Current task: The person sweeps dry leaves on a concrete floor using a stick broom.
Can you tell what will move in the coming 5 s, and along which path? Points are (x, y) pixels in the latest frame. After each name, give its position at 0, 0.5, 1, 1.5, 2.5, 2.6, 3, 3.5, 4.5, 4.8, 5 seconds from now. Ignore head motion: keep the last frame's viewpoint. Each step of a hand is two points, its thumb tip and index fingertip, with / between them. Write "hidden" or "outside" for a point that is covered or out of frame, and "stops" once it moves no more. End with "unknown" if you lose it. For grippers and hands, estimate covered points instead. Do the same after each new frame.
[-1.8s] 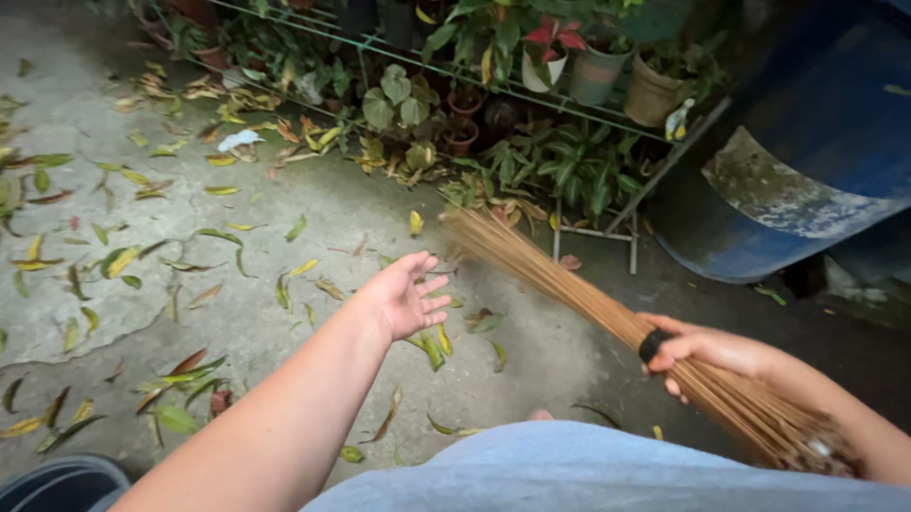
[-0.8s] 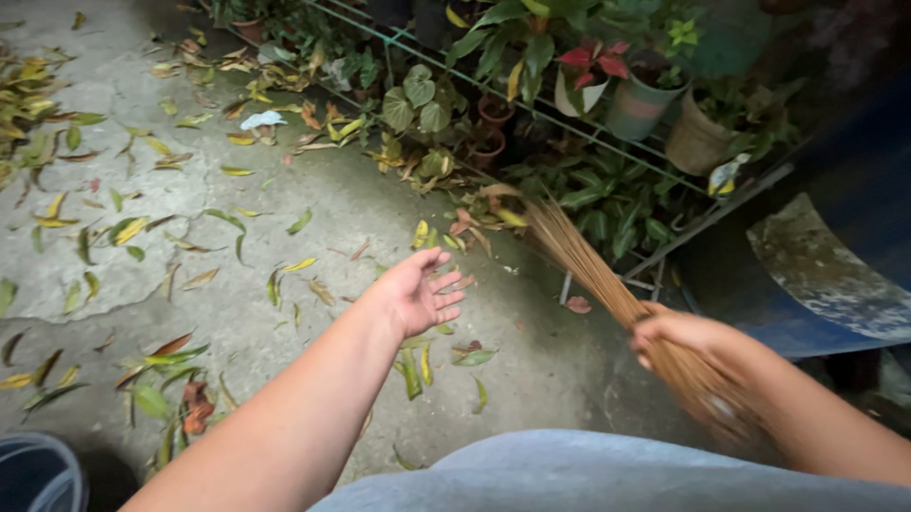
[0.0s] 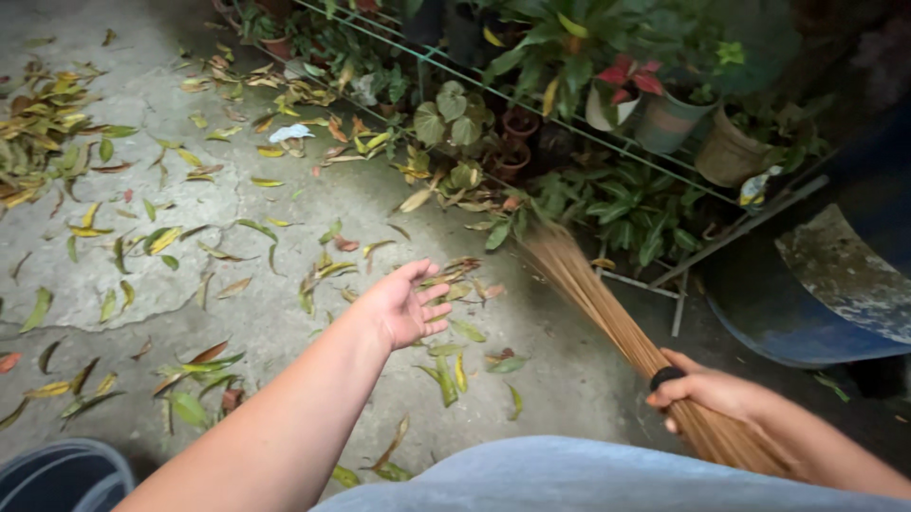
brown stick broom: (652, 364) (559, 346) (668, 479) (603, 417) outside outside (512, 483) (600, 413) (482, 450) (358, 418) (342, 360)
scattered dry leaves: (427, 270) (361, 262) (386, 271) (370, 276) (397, 310) (397, 311) (398, 320) (367, 265) (367, 265) (351, 262) (352, 261)
left hand: (427, 263)/(441, 269) (404, 261)/(420, 266) (428, 274)/(445, 283) (424, 284)/(440, 290) (496, 349)/(508, 354) (483, 347)/(495, 352) (425, 359)/(440, 362) (392, 345)/(411, 345) (341, 314)/(362, 318) (318, 310)/(343, 313) (311, 308)/(333, 311)
right hand: (658, 392)/(660, 354) (563, 368)/(558, 333) (649, 494)/(659, 469) (603, 445)/(612, 397) outside/(648, 508) outside (490, 464)/(490, 473) (585, 419)/(583, 421) (466, 412)/(461, 426) (347, 385)/(336, 386) (338, 324)/(325, 334)

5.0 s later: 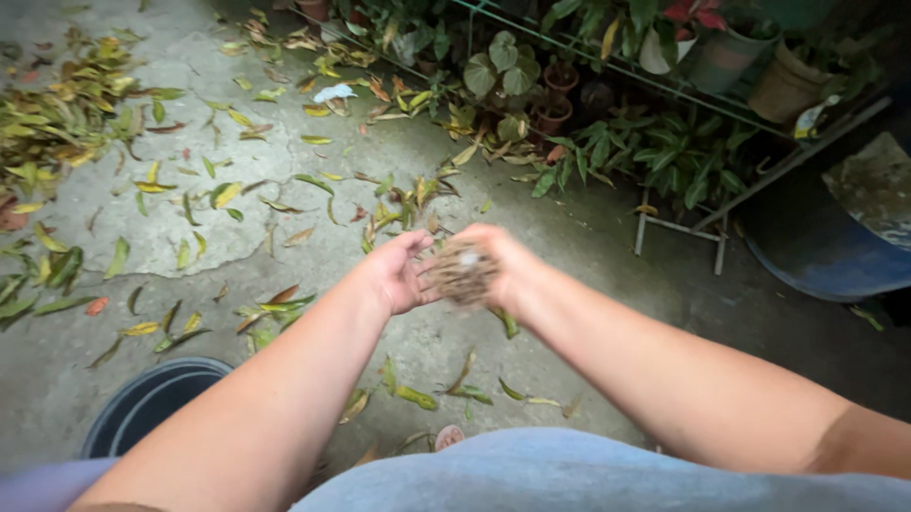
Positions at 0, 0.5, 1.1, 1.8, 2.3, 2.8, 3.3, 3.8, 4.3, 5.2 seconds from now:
brown stick broom: (463, 270) (490, 290) (464, 228) (404, 223) (495, 265) (563, 236) (639, 210) (612, 191) (616, 176) (584, 155)
scattered dry leaves: (410, 213) (413, 210) (397, 214) (405, 201) (398, 203) (390, 191) (369, 210) stops
left hand: (422, 231)/(434, 239) (405, 230)/(418, 237) (382, 235)/(395, 241) (373, 233)/(393, 238) (384, 230)/(399, 237) (395, 226)/(408, 230) (452, 186)/(461, 193) (477, 164)/(485, 172) (479, 132)/(488, 143) (455, 95)/(463, 108)
right hand: (458, 239)/(446, 249) (488, 265)/(478, 267) (454, 203)/(444, 217) (414, 201)/(392, 203) (478, 232)/(472, 244) (563, 237)/(557, 254) (627, 187)/(621, 196) (610, 200)/(603, 199) (608, 184)/(603, 204) (588, 168)/(583, 155)

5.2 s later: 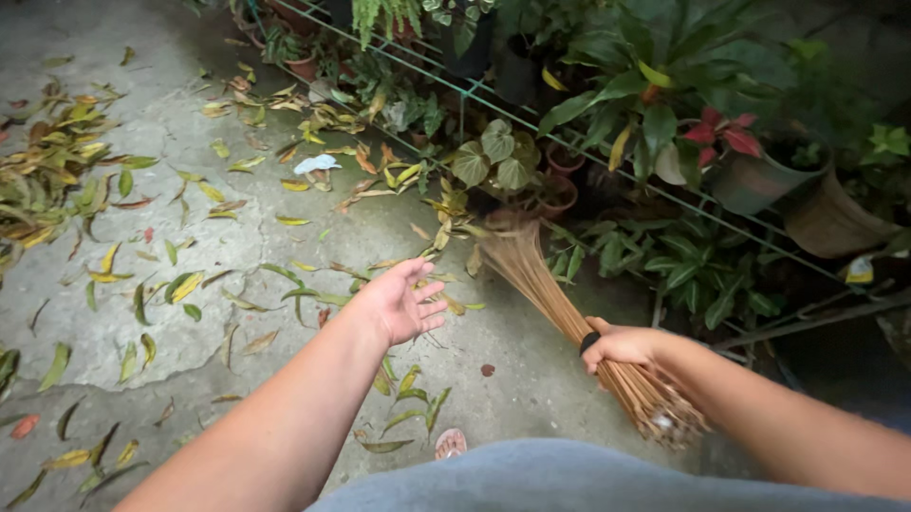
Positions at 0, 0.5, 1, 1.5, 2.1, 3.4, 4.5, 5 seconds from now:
brown stick broom: (587, 336) (627, 313) (593, 341) (529, 330) (689, 410) (506, 431) (426, 505) outside
scattered dry leaves: (356, 284) (356, 284) (356, 284) (334, 265) (332, 303) (351, 346) (250, 358) (250, 358)
left hand: (421, 261)/(435, 265) (418, 239)/(434, 246) (412, 236)/(427, 241) (409, 246)/(426, 253) (423, 292)/(438, 295) (395, 372)/(413, 371) (304, 397)/(329, 391) (289, 413)/(315, 406)
right hand: (591, 366)/(586, 325) (624, 337)/(631, 305) (607, 374)/(594, 322) (528, 348)/(526, 318) (684, 435)/(689, 398) (489, 431)/(493, 439) (404, 486)/(405, 494) outside

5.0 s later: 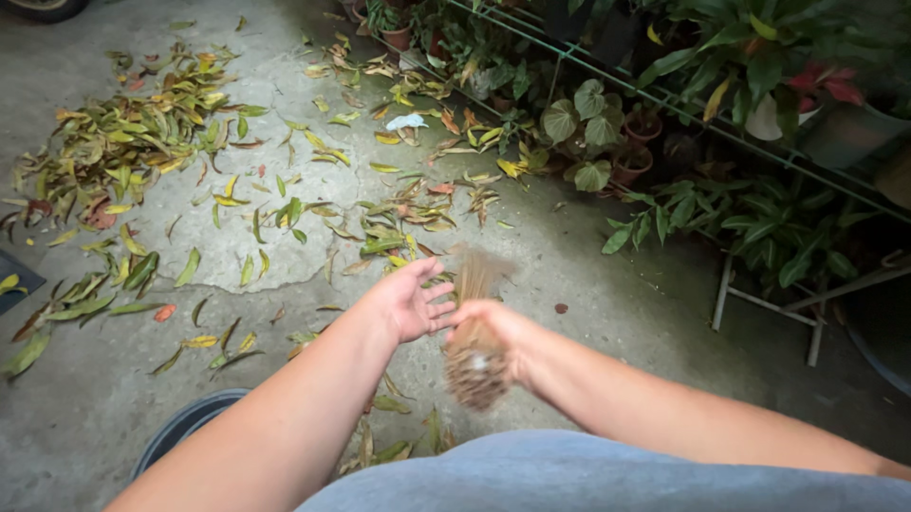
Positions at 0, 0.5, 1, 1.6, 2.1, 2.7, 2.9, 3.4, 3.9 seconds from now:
brown stick broom: (477, 334) (581, 306) (581, 281) (543, 246) (527, 235) (452, 289) (430, 274) (458, 373) (458, 347)
scattered dry leaves: (399, 220) (399, 220) (413, 195) (409, 185) (409, 185) (409, 185) (406, 201) (407, 230) (407, 230)
left hand: (432, 260)/(442, 267) (440, 252)/(452, 259) (464, 228)/(476, 235) (480, 219)/(481, 234) (542, 228)/(550, 246) (471, 283)/(465, 294) (449, 267)/(449, 268) (485, 373)/(471, 382) (482, 345)/(483, 332)
right hand: (457, 317)/(454, 326) (559, 299)/(557, 307) (583, 286)/(571, 284) (529, 247)/(532, 256) (550, 213)/(538, 225) (651, 214)/(661, 207) (675, 240)/(686, 231) (697, 318)/(703, 307) (717, 340)/(717, 328)

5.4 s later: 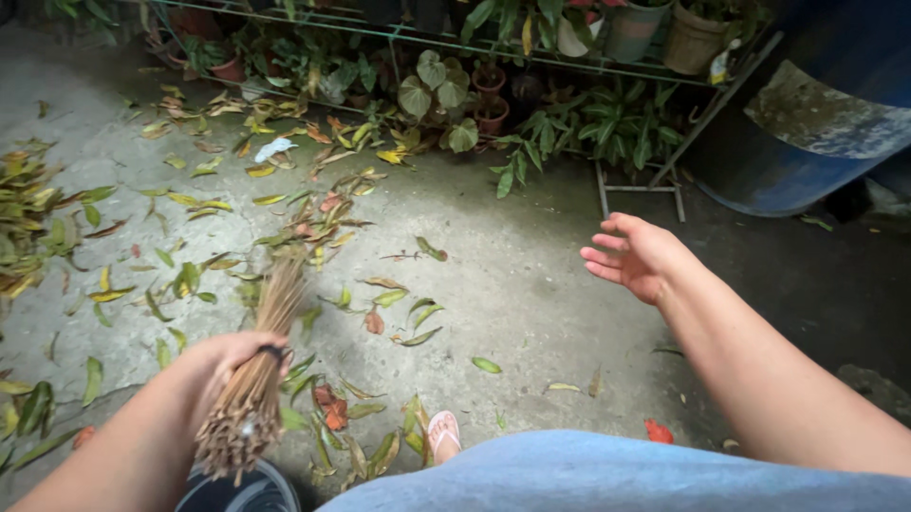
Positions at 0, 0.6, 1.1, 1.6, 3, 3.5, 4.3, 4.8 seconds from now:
brown stick broom: (262, 363) (358, 363) (363, 329) (321, 346) (386, 359) (279, 380) (324, 325) (425, 346)
left hand: (317, 329)/(323, 337) (366, 359)/(366, 383) (386, 315)/(387, 304) (345, 336)/(339, 350) (378, 353)/(375, 378) (301, 384)/(307, 388) (340, 307)/(337, 323) (445, 340)/(448, 325)
right hand: (610, 221)/(603, 227) (599, 212)/(592, 219) (600, 221)/(597, 223) (632, 229)/(628, 231) (581, 219)/(577, 222) (579, 226)/(577, 227) (635, 179)/(625, 185) (615, 222)/(610, 226)

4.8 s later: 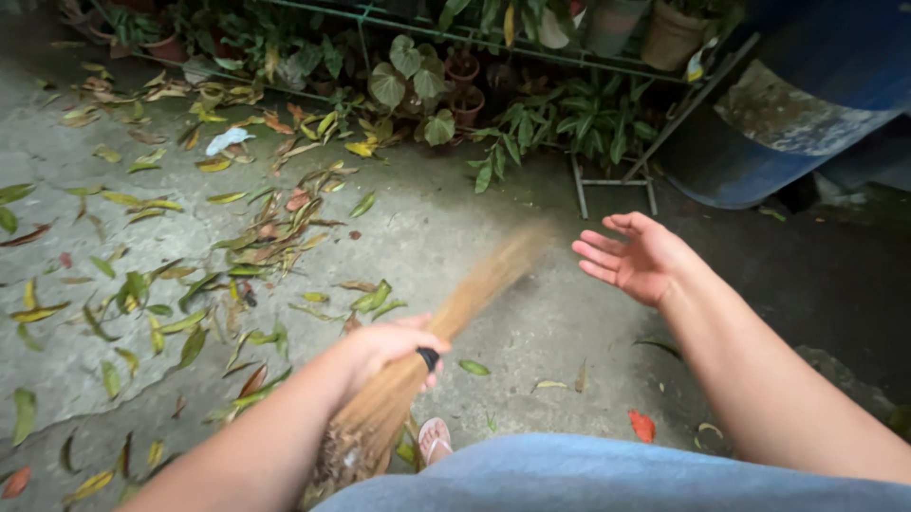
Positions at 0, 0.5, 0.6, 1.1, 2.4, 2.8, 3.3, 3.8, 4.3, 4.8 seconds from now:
brown stick broom: (424, 356) (264, 326) (273, 319) (379, 327) (338, 216) (407, 169) (357, 156) (437, 125) (362, 128) (418, 87)
scattered dry leaves: (270, 242) (280, 207) (280, 212) (271, 207) (283, 204) (285, 183) (285, 183) (285, 183) (297, 149) (327, 59)
left hand: (446, 348)/(446, 331) (287, 312)/(285, 327) (293, 300)/(294, 315) (395, 322)/(389, 333) (352, 201)/(353, 215) (419, 164)/(415, 172) (370, 146)/(368, 157) (451, 118)/(449, 130) (372, 114)/(376, 127) (425, 78)/(428, 92)
right hand: (614, 218)/(607, 222) (625, 219)/(616, 222) (610, 213)/(601, 218) (560, 161)/(547, 168) (601, 121)/(589, 128) (555, 70)/(545, 80) (565, 75)/(559, 84) (562, 38)/(551, 49) (551, 14)/(539, 26) (527, 14)/(516, 26)

